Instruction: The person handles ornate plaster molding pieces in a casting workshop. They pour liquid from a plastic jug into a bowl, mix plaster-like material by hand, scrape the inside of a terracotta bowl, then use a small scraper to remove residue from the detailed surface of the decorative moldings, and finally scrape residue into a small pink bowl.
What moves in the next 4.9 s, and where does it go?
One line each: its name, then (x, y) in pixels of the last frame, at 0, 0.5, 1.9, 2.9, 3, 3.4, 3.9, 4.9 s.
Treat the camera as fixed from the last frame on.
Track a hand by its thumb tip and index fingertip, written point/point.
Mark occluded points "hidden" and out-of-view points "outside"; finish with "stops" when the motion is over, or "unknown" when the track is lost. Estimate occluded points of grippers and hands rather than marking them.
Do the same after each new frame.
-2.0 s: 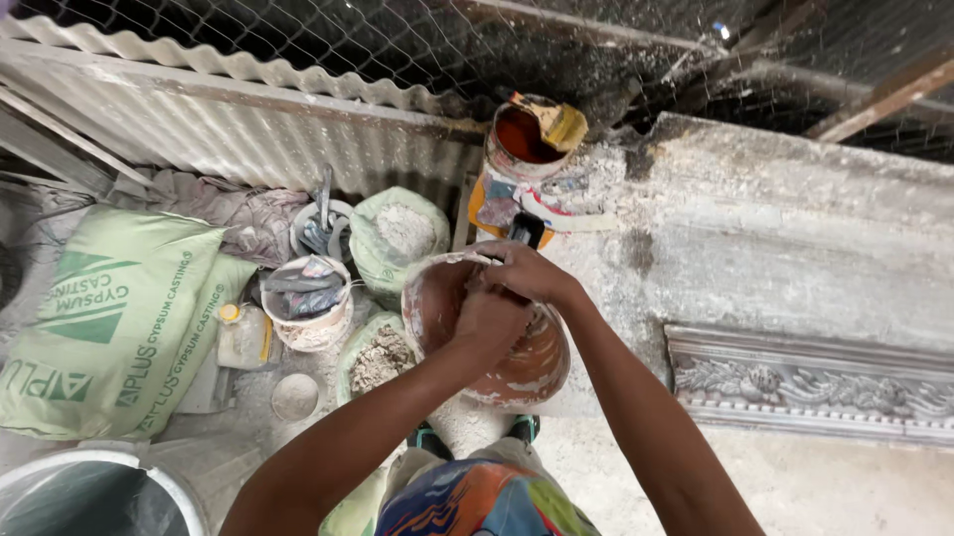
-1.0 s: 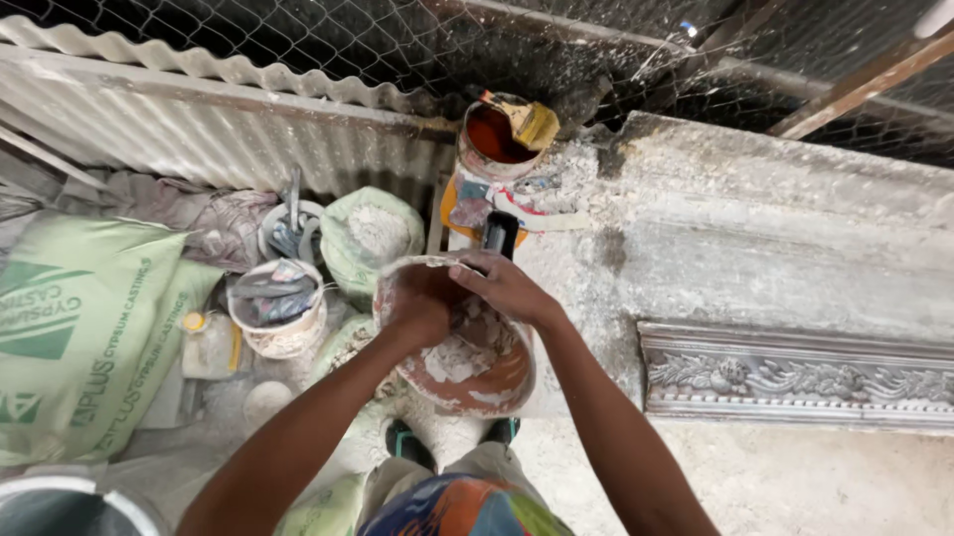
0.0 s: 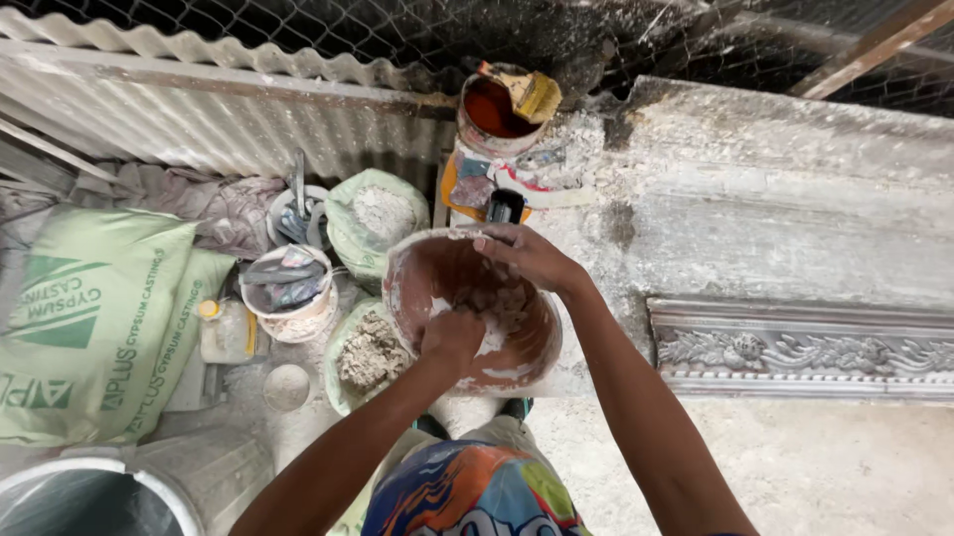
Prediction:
terracotta-colored mixing pot: (471, 308) (469, 308) (465, 302) (525, 315) (521, 320) (517, 333) (502, 334) (504, 321)
small scraper: hidden hidden (521, 365) (550, 318) (542, 346) (541, 335) (546, 348) (546, 399)
left hand: (471, 331)/(474, 327) (461, 305)/(463, 300) (492, 434)/(475, 377) (550, 352)/(540, 341) (548, 358)/(537, 343) (553, 342)/(536, 327) (556, 380)/(532, 362) (568, 417)/(554, 392)
right hand: (476, 243)/(464, 236) (475, 241)/(466, 228) (516, 250)/(503, 235) (607, 289)/(597, 278) (604, 295)/(602, 289) (593, 299)/(551, 282) (555, 303)/(533, 270) (592, 299)/(569, 284)

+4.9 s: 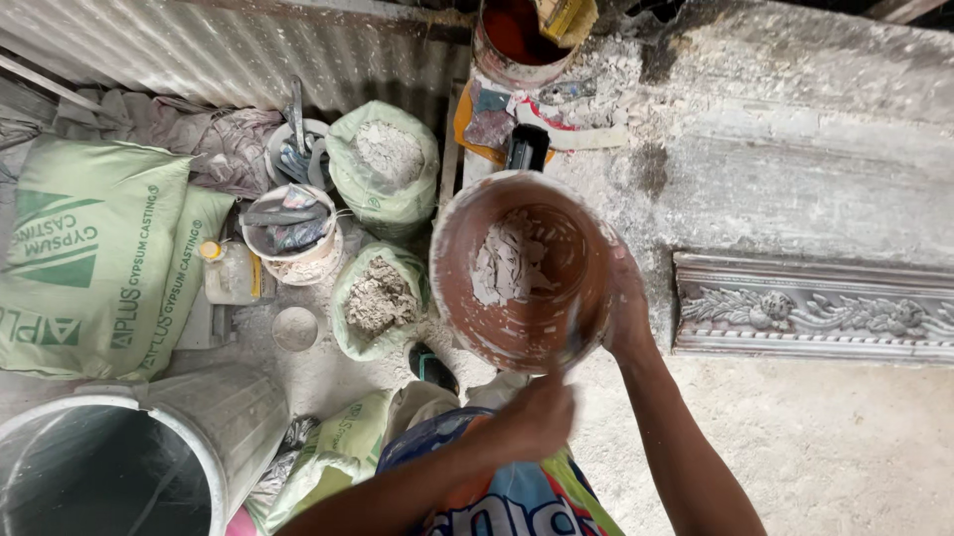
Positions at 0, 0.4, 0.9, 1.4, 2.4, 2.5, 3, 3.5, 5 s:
terracotta-colored mixing pot: (522, 271) (514, 289) (486, 270) (375, 245) (388, 200) (447, 196) (603, 223) (597, 248) (577, 225)
wide yellow paintbrush: (563, 15) (563, 15) (563, 15) (563, 15) (563, 15) (563, 15) (563, 15) (549, 14) (518, 69)
small scraper: (565, 354) (523, 325) (497, 303) hidden hidden hidden (488, 129) hidden hidden
left hand: (588, 374)/(573, 347) (552, 360)/(540, 328) (479, 334)/(479, 317) (385, 264)/(383, 253) (390, 308)/(383, 299) (380, 315)/(374, 307) (477, 148)/(475, 117) (544, 26)/(514, 14) (498, 72)/(491, 49)
right hand: (622, 250)/(595, 232) (587, 258)/(577, 226) (564, 324)/(580, 246) (447, 306)/(442, 262) (482, 278)/(477, 227) (534, 264)/(544, 189) (677, 260)/(662, 250) (681, 229)/(663, 229) (649, 263)/(632, 267)

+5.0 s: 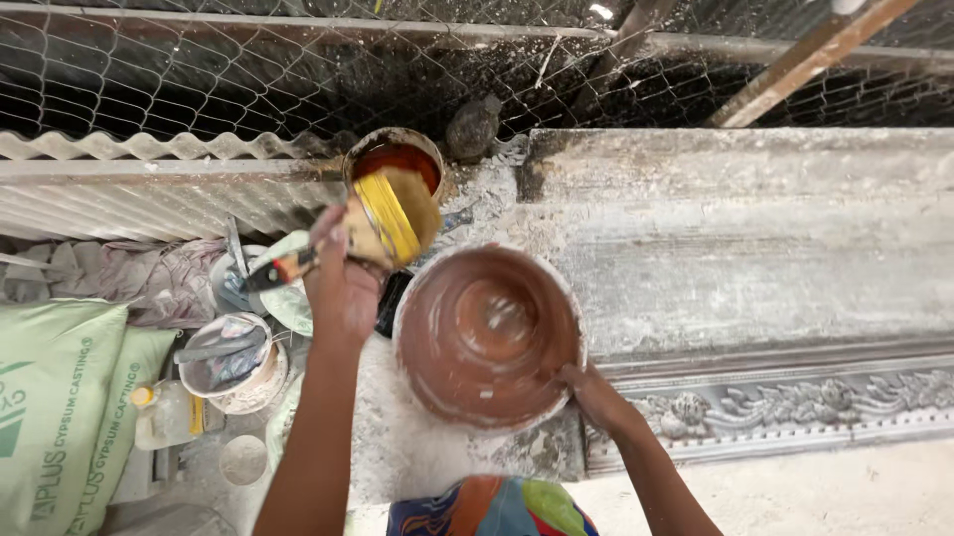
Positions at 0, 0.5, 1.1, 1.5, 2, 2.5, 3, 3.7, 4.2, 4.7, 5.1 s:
terracotta-colored mixing pot: (489, 337) (473, 338) (449, 357) (462, 371) (467, 371) (457, 368) (451, 354) (453, 365) (461, 346) (470, 354) (482, 367)
wide yellow paintbrush: (362, 231) (461, 322) (462, 358) (462, 376) (463, 393) (463, 420) (454, 390) (456, 428) (470, 375) (417, 383) (481, 407)
left hand: (344, 235)/(340, 212) (506, 333)/(503, 328) (432, 386)/(427, 371) (453, 388)/(432, 377) (475, 382)/(467, 373) (465, 416)/(471, 399) (490, 388)/(488, 373) (467, 431)/(467, 411) (499, 377)/(487, 362) (432, 395)/(439, 375) (480, 413)/(479, 398)
right hand: (562, 370)/(551, 372) (524, 406)/(547, 349) (506, 432)/(530, 377) (512, 429)/(535, 353) (524, 447)/(545, 386) (494, 446)/(529, 382) (493, 434)/(521, 380) (497, 453)/(522, 380) (503, 430)/(538, 378) (494, 432)/(508, 403) (539, 426)/(581, 361)

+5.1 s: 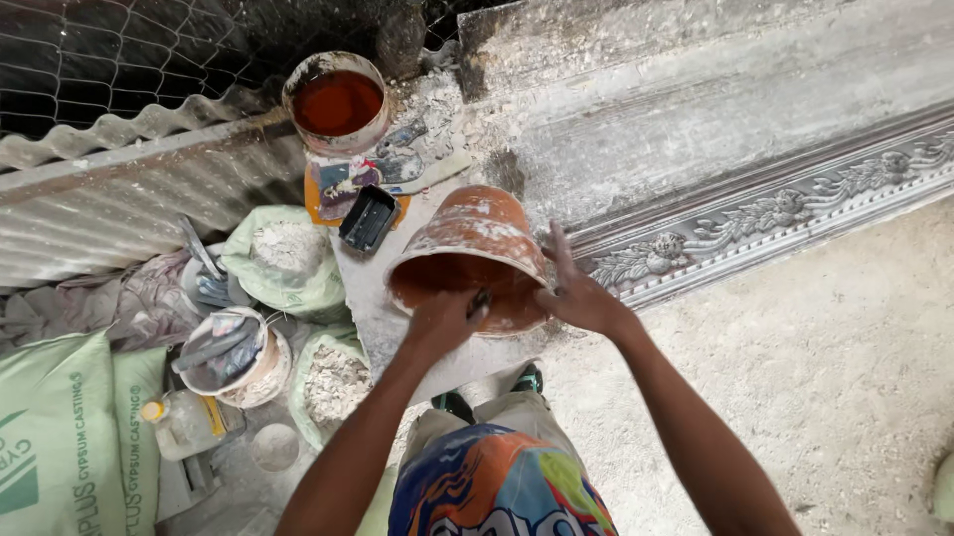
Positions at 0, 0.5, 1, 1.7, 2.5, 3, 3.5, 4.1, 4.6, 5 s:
terracotta-colored mixing pot: (470, 262) (460, 274) (458, 283) (440, 297) (434, 330) (445, 327) (445, 342) (436, 334) (400, 306) (351, 274)
wide yellow paintbrush: (479, 302) (449, 286) (397, 315) (444, 257) (435, 290) (344, 187) (299, 113) (287, 89) (389, 68) (720, 169)
left hand: (479, 310)/(475, 299) (473, 282)/(470, 272) (418, 313)/(405, 302) (453, 260)/(445, 254) (424, 293)/(426, 275) (363, 176)/(339, 188) (319, 118)/(299, 133) (306, 83)/(299, 64) (381, 62)/(384, 52) (727, 177)/(736, 168)
right hand: (535, 296)/(558, 230) (509, 338)/(508, 327) (500, 349)/(496, 341) (488, 236)/(479, 215) (444, 239)/(407, 229) (488, 214)/(482, 212) (489, 220)/(471, 228) (485, 216)/(471, 225) (499, 230)/(493, 223) (698, 368)/(679, 356)

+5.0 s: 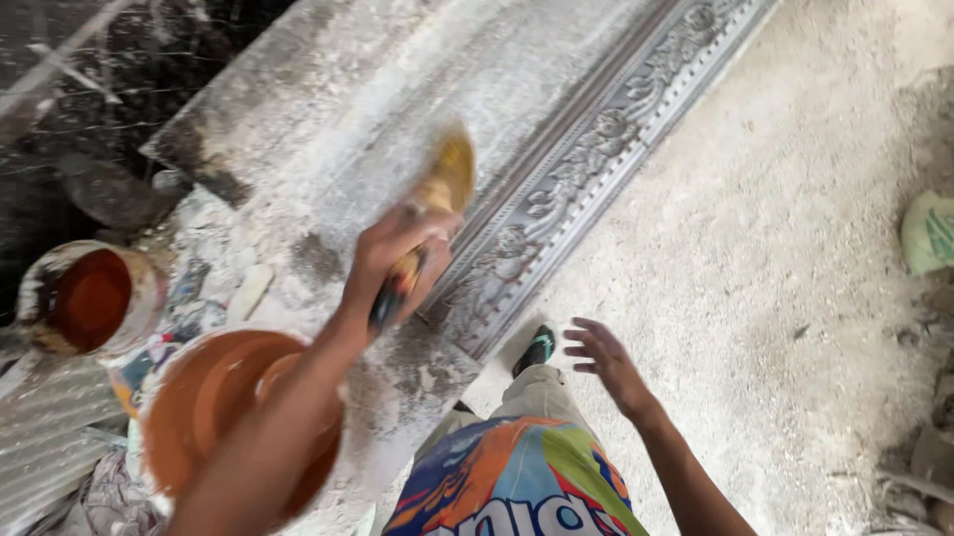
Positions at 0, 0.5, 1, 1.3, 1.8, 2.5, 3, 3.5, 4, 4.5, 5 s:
wide yellow paintbrush: (428, 216) outside outside outside outside outside outside outside outside outside outside
left hand: (439, 220)/(444, 204) outside outside outside outside outside outside outside outside outside outside
right hand: (586, 337)/(573, 323) (724, 237)/(707, 227) (787, 111)/(773, 133) (853, 26)/(834, 29) outside outside outside outside outside outside (857, 32)/(834, 39)

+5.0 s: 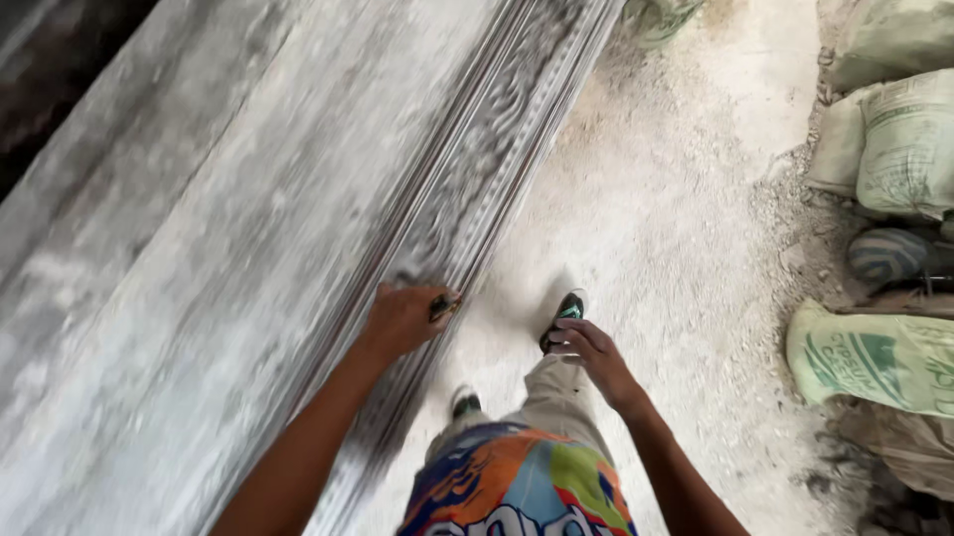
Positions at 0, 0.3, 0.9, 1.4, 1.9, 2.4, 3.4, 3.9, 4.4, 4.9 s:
wide yellow paintbrush: (440, 307) (333, 501) outside outside outside (202, 534) (487, 78) outside outside outside
left hand: (443, 318)/(449, 300) (338, 517)/(347, 488) outside outside outside (215, 530)/(215, 515) (496, 73)/(491, 94) outside outside outside
right hand: (574, 334)/(560, 325) (478, 475)/(467, 456) outside outside outside outside (586, 159)/(576, 166) (656, 27)/(641, 42) outside/(669, 7) outside

